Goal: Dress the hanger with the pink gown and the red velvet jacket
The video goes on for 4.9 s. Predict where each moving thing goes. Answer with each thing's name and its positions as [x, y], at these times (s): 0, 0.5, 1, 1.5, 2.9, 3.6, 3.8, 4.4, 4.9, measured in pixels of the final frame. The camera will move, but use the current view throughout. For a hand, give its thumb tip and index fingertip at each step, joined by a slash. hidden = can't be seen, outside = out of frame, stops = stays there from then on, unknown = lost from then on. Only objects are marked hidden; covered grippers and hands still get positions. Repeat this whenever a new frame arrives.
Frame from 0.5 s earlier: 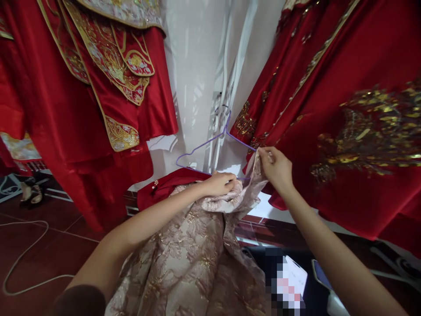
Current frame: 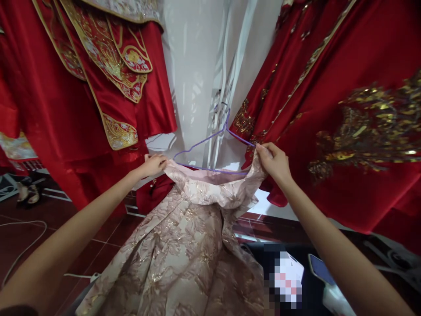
pink brocade gown: [187, 241] [188, 241] [191, 238] [191, 238] [192, 257] stops
red velvet jacket: [153, 192] [153, 192] [153, 192] [153, 192] [185, 162] [203, 157] [209, 159] [216, 167] [217, 178]
purple wire hanger: [224, 146] [223, 145] [222, 146] [222, 145] [224, 146] [222, 130] stops
left hand: [169, 163]/[166, 168] [168, 162]/[165, 167] [179, 153]/[179, 156] [169, 159]/[170, 150] [208, 142]/[203, 145] [197, 149]/[191, 149] [197, 150]/[193, 149] [199, 154]/[197, 152] [195, 166]/[192, 164]
right hand: [258, 146]/[258, 152] [259, 146]/[258, 151] [257, 147]/[257, 153] [254, 148]/[257, 156] [236, 161]/[241, 164] [243, 150]/[246, 145] [274, 156]/[272, 148] [232, 164]/[236, 167] [216, 177]/[221, 175]

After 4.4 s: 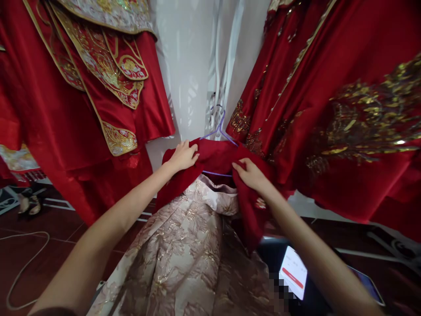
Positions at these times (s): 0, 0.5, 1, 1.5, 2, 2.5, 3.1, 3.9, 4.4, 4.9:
red velvet jacket: [216, 167] [217, 177] [216, 181] stops
left hand: [199, 155]/[196, 153] [195, 167]/[192, 165] [213, 172]/[213, 165] [206, 178]/[207, 176] [208, 178]/[207, 178] [211, 178]/[209, 179] [189, 195]/[194, 177] [205, 209]/[208, 201] [208, 219]/[213, 215] [180, 187]/[182, 183]
right hand: [231, 163]/[235, 166] [216, 177]/[221, 174] [215, 173]/[217, 174] [213, 177]/[214, 172] [212, 176]/[213, 172] [213, 177]/[213, 170] [208, 202]/[216, 177] [239, 186]/[238, 183] [202, 197]/[198, 189] [199, 190]/[193, 185]

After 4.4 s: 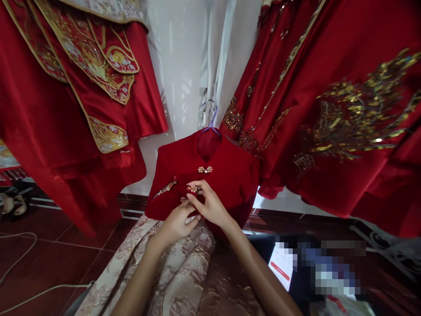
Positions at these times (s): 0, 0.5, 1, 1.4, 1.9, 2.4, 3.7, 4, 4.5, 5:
left hand: [198, 217]/[204, 213] [171, 185]/[174, 181] [179, 182]/[175, 181] [177, 183]/[172, 180] [179, 185]/[178, 179] [179, 185]/[179, 181] [184, 210]/[184, 206] stops
right hand: [192, 195]/[188, 186] [189, 187]/[183, 183] [185, 181]/[179, 177] [185, 181]/[181, 177] [185, 182]/[180, 179] [185, 181]/[182, 177] [194, 212]/[196, 207] [193, 211]/[187, 203] [192, 206]/[186, 194] [191, 206]/[186, 194]

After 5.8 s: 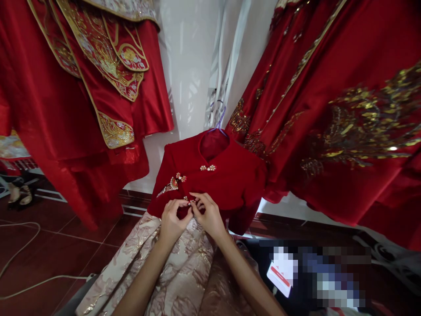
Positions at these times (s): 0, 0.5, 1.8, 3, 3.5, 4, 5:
left hand: [188, 210]/[188, 205] [189, 210]/[187, 205] [188, 210]/[190, 204] [187, 208]/[188, 205] [177, 182]/[179, 181] [183, 176]/[183, 178] [182, 178]/[182, 181]
right hand: [194, 204]/[190, 194] [197, 212]/[192, 197] [196, 208]/[195, 203] [195, 211]/[194, 204] [191, 209]/[193, 203] [191, 209]/[193, 204] [200, 208]/[202, 202]

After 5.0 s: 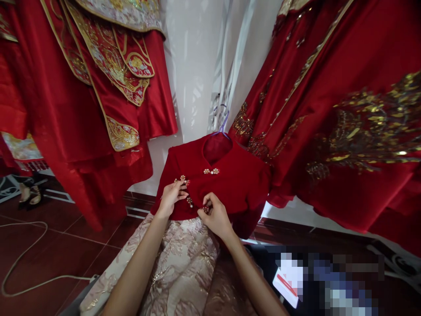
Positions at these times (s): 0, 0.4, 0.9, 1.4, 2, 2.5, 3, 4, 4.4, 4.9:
pink brocade gown: [187, 265] [187, 265] [187, 265] [187, 265] [187, 265] [187, 265] [187, 238] [188, 242] stops
red velvet jacket: [213, 184] [213, 185] [216, 183] [221, 184] [221, 180] [220, 161] [169, 185] stops
left hand: [185, 181]/[186, 184] [187, 183]/[188, 183] [211, 175]/[212, 172] [214, 172]/[214, 173] [184, 161]/[187, 142] [172, 148]/[172, 146] [176, 165]/[177, 153] [173, 168]/[172, 175] [213, 166]/[215, 170] [209, 176]/[205, 182]
right hand: [204, 211]/[205, 205] [202, 213]/[203, 208] [222, 217]/[219, 211] [220, 217]/[218, 211] [212, 160]/[234, 160] [254, 156]/[259, 169] [261, 162]/[258, 163] [281, 188]/[282, 187] [283, 188]/[283, 186] [275, 170]/[272, 169]

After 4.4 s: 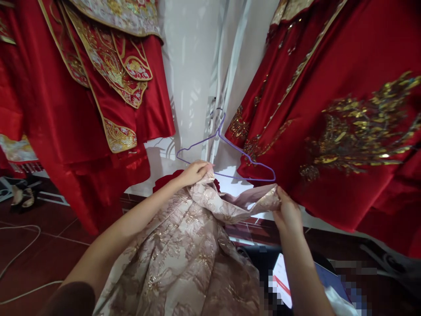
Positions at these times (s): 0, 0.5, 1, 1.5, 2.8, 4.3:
red velvet jacket: [166, 181] [166, 181] [166, 181] [166, 181] [166, 181] [206, 163]
left hand: [210, 167]/[212, 172] [207, 178]/[202, 184] [208, 171]/[211, 174] [166, 166]/[167, 171] [156, 164]/[155, 166] [197, 151]/[195, 153]
right hand: [278, 190]/[278, 188] [270, 172]/[268, 171] [250, 156]/[252, 156] [251, 153]/[255, 154] [248, 156]/[249, 156] [255, 155]/[259, 148]

